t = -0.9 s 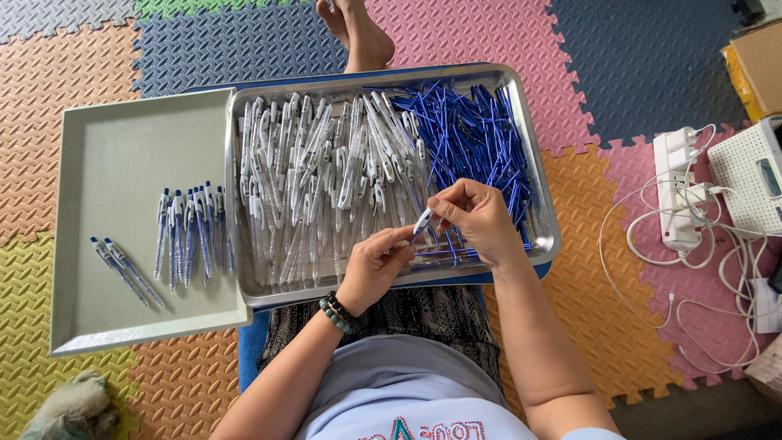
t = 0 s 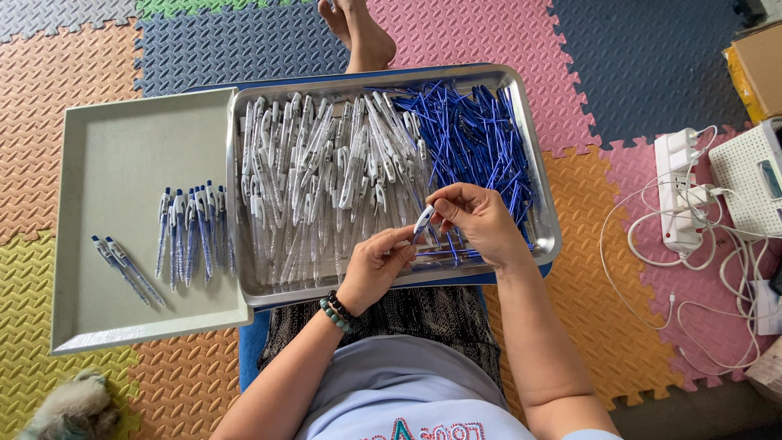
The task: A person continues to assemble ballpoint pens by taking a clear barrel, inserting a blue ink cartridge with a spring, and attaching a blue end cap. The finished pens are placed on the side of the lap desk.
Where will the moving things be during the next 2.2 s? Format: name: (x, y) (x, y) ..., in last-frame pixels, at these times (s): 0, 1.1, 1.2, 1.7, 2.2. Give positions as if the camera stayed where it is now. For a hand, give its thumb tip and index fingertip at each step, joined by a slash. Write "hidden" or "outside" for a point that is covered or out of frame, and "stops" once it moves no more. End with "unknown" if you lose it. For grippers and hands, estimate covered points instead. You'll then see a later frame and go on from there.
clear ballpoint pen with white clip and blue cap: (418, 227) (409, 221) (404, 225) (399, 223) (214, 189)
left hand: (413, 247)/(419, 227) (409, 241)/(409, 220) (407, 243)/(406, 221) (403, 239)/(394, 211) (233, 211)/(203, 184)
right hand: (435, 201)/(431, 200) (461, 187)/(461, 179) (471, 190)/(474, 187) (453, 230)/(453, 228) (451, 227)/(454, 221)

